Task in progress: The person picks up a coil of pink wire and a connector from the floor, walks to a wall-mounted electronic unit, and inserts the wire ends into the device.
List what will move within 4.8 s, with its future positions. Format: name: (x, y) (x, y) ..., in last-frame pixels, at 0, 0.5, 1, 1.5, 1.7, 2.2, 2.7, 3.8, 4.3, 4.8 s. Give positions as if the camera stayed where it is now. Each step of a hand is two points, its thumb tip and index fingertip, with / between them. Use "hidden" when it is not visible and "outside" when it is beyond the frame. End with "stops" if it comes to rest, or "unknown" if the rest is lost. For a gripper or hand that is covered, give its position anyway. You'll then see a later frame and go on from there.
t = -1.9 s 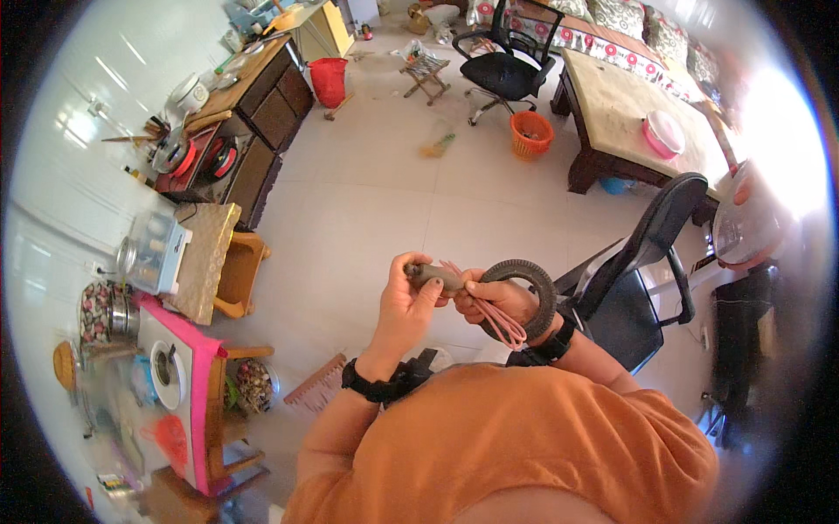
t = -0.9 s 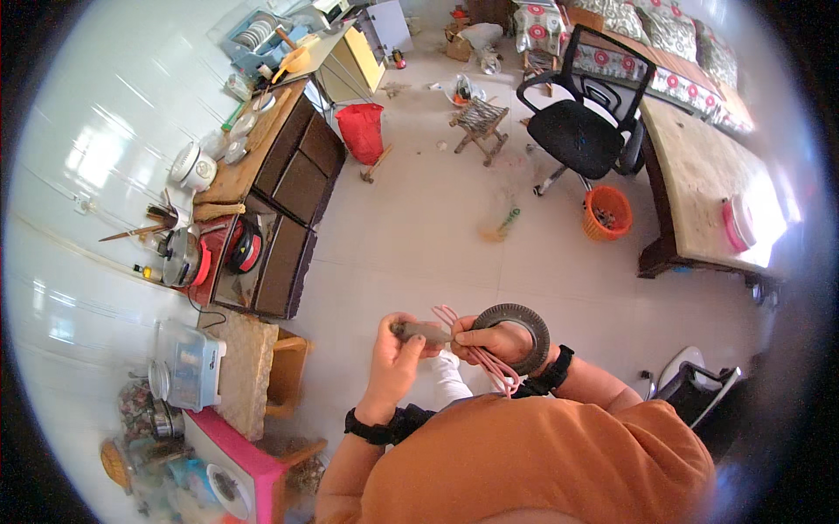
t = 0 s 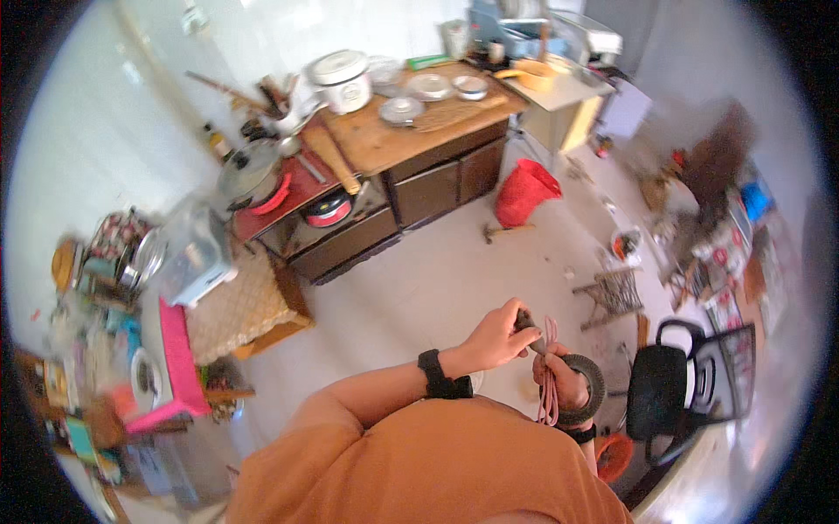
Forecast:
dark metal ring gear: (575, 389) (495, 283) (354, 312) (309, 348) (314, 347) (322, 341) (347, 344) outside outside outside
coil of pink wire: (548, 372) (465, 287) (327, 317) (296, 359) (297, 358) (301, 349) (330, 363) outside outside outside
short gray metal shaft piece: (530, 331) (441, 272) hidden hidden hidden hidden hidden outside outside outside
left hand: (535, 332)/(525, 323) (447, 268)/(431, 274) (316, 317)/(315, 317) (281, 365)/(277, 368) (279, 369)/(277, 375) (280, 374)/(276, 380) outside unknown
right hand: (548, 356)/(544, 366) (455, 292)/(453, 291) (331, 333)/(333, 331) (295, 373)/(292, 369) (299, 375)/(296, 371) (288, 354)/(299, 359) (325, 376)/(327, 366) outside outside outside

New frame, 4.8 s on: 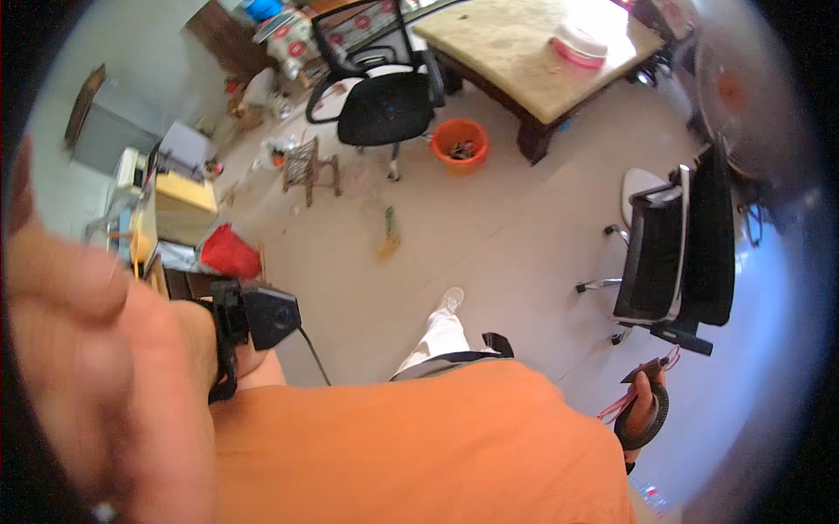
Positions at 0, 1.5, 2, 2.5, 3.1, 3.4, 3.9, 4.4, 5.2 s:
dark metal ring gear: (642, 415) (597, 456) (613, 513) (685, 489) (738, 452) (757, 440) hidden hidden hidden
coil of pink wire: (638, 385) (610, 425) (630, 495) (702, 470) (748, 444) (769, 429) hidden hidden hidden
short gray metal shaft piece: (642, 371) (623, 410) (643, 487) (713, 461) (759, 429) (773, 416) hidden hidden hidden
left hand: (87, 469)/(99, 426) (458, 281)/(478, 257) (610, 389)/(621, 380) (715, 399)/(716, 397) (752, 439)/(755, 440) (774, 414)/(771, 415) unknown
right hand: (644, 376)/(640, 372) (615, 414)/(613, 410) (639, 490)/(634, 488) (712, 461)/(711, 457) (753, 439)/(754, 436) unknown

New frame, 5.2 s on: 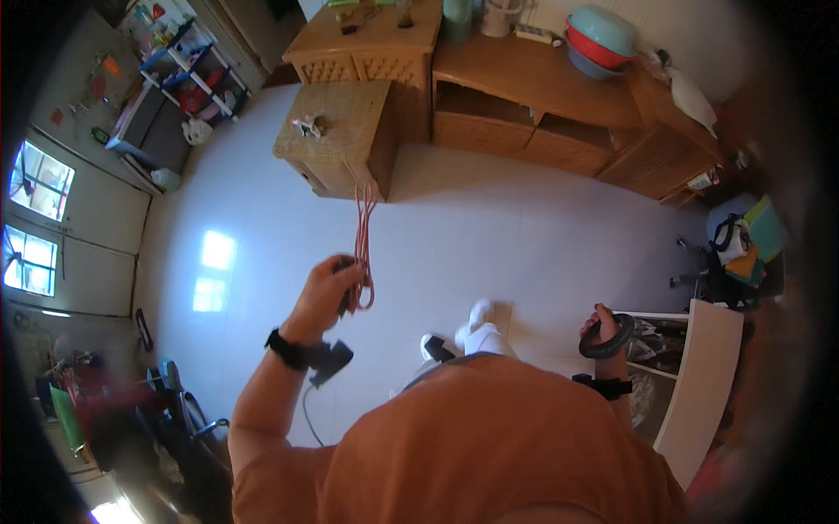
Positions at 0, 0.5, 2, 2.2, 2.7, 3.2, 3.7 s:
dark metal ring gear: (607, 335) (551, 186) (348, 125) hidden hidden hidden hidden
coil of pink wire: (363, 249) (356, 145) (334, 123) hidden hidden hidden hidden
short gray metal shaft piece: (345, 283) (345, 169) (436, 164) hidden hidden hidden hidden
wooden drawer: (481, 135) (481, 135) (481, 135) (481, 135) (481, 143) (480, 143) (473, 163)
left hand: (360, 267)/(362, 269) (356, 150)/(359, 158) (439, 159)/(440, 165) (459, 178)/(459, 184) (454, 186)/(453, 188) stops
right hand: (601, 304)/(600, 312) (557, 181)/(557, 180) (438, 137)/(439, 139) (485, 155)/(483, 157) (489, 147)/(485, 145) (490, 146)/(485, 146) (488, 184)/(484, 182)

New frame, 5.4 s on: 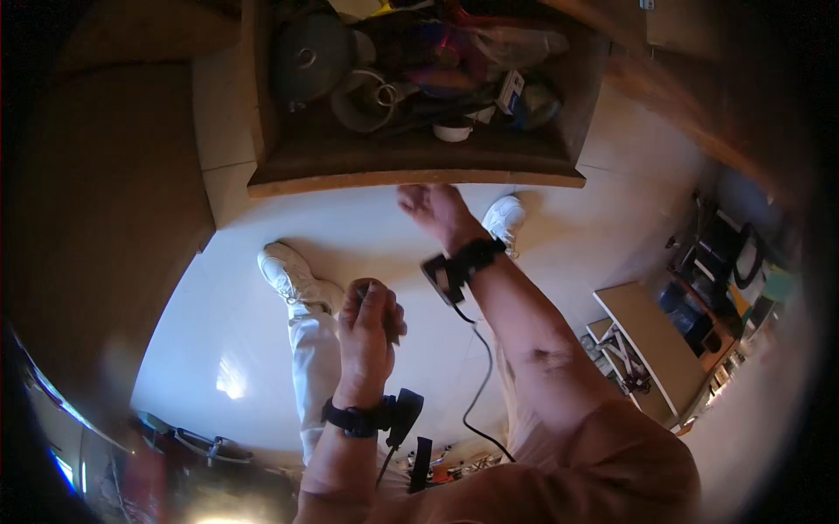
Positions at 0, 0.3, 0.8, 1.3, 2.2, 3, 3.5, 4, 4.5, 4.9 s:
short gray metal shaft piece: (371, 291) (363, 289) (468, 150) (476, 128) (448, 161) (401, 240) (372, 288) (401, 283) (432, 238) (469, 129)
left hand: (380, 283)/(378, 302) (361, 288)/(367, 282) (387, 291)/(373, 268) (392, 287)/(391, 278) (393, 295)/(396, 280) (381, 284)/(382, 260) (369, 284)/(373, 269) (384, 280)/(387, 253) (394, 287)/(382, 258) (395, 285)/(392, 262)
right hand: (419, 170)/(407, 173) (385, 275)/(364, 273) (474, 163)/(471, 144) (479, 136)/(480, 116) (467, 164)/(448, 131) (392, 265)/(402, 216) (380, 309)/(375, 278) (401, 270)/(393, 252) (430, 228)/(431, 214) (479, 117)/(473, 105)

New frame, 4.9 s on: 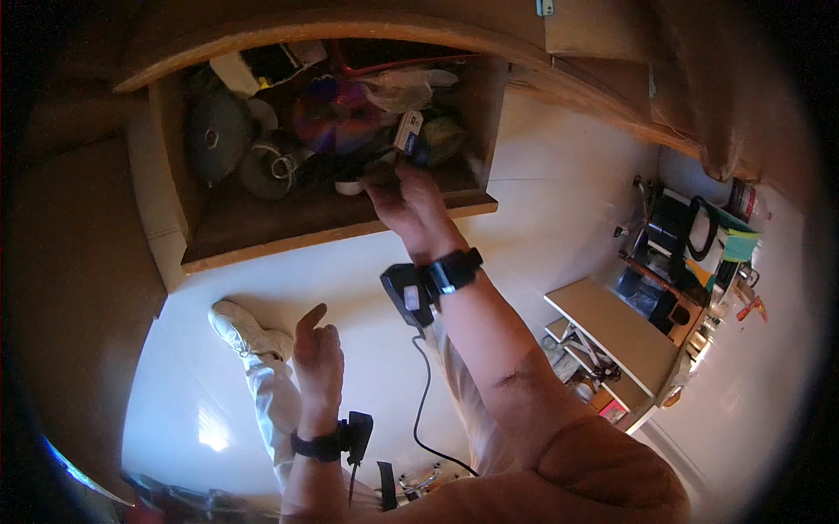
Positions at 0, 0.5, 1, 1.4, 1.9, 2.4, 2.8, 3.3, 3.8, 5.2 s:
wooden drawer: (338, 181) (338, 181) (338, 181) (338, 181) (338, 181) (337, 185) (317, 179) (313, 98) (302, 106) (302, 106)
left hand: (329, 329)/(325, 307) (342, 327)/(339, 311) (345, 331)/(342, 313) (341, 331)/(338, 313) (333, 329)/(331, 312) (321, 327)/(315, 310) (309, 330)/(305, 311) (279, 337)/(259, 307) unknown
right hand: (389, 160)/(383, 149) (400, 160)/(393, 150) (409, 163)/(401, 154) (410, 160)/(402, 148) (390, 213)/(363, 230) (389, 198)/(372, 197) (387, 196)/(375, 196) (430, 100)/(406, 105) (380, 228)/(377, 237) (387, 133)/(391, 109)

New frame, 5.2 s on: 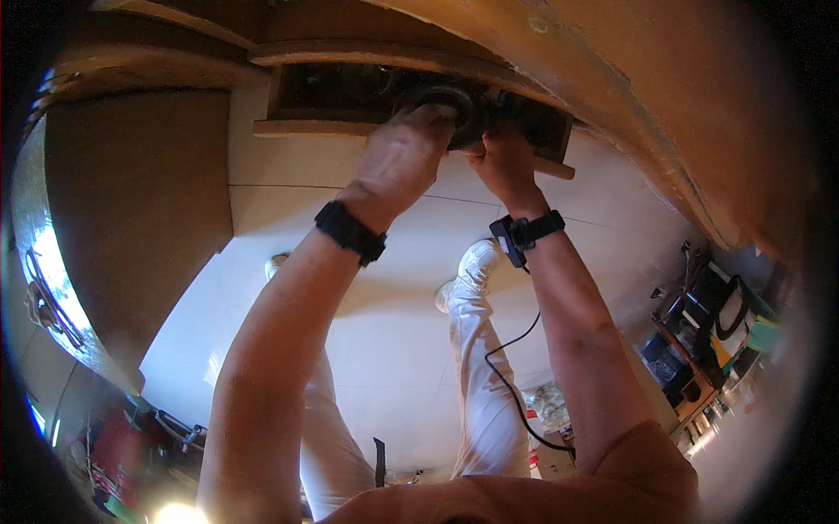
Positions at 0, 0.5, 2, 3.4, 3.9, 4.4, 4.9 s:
coil of pink wire: (52, 299) (52, 299) (52, 299) (103, 451) (115, 469) (95, 448) (68, 415)
left hand: (436, 142)/(452, 127) (435, 121)/(443, 104) (146, 392)/(132, 379) unknown
right hand: (472, 149)/(480, 130) (477, 199)/(490, 168) (679, 174)/(707, 152) unknown

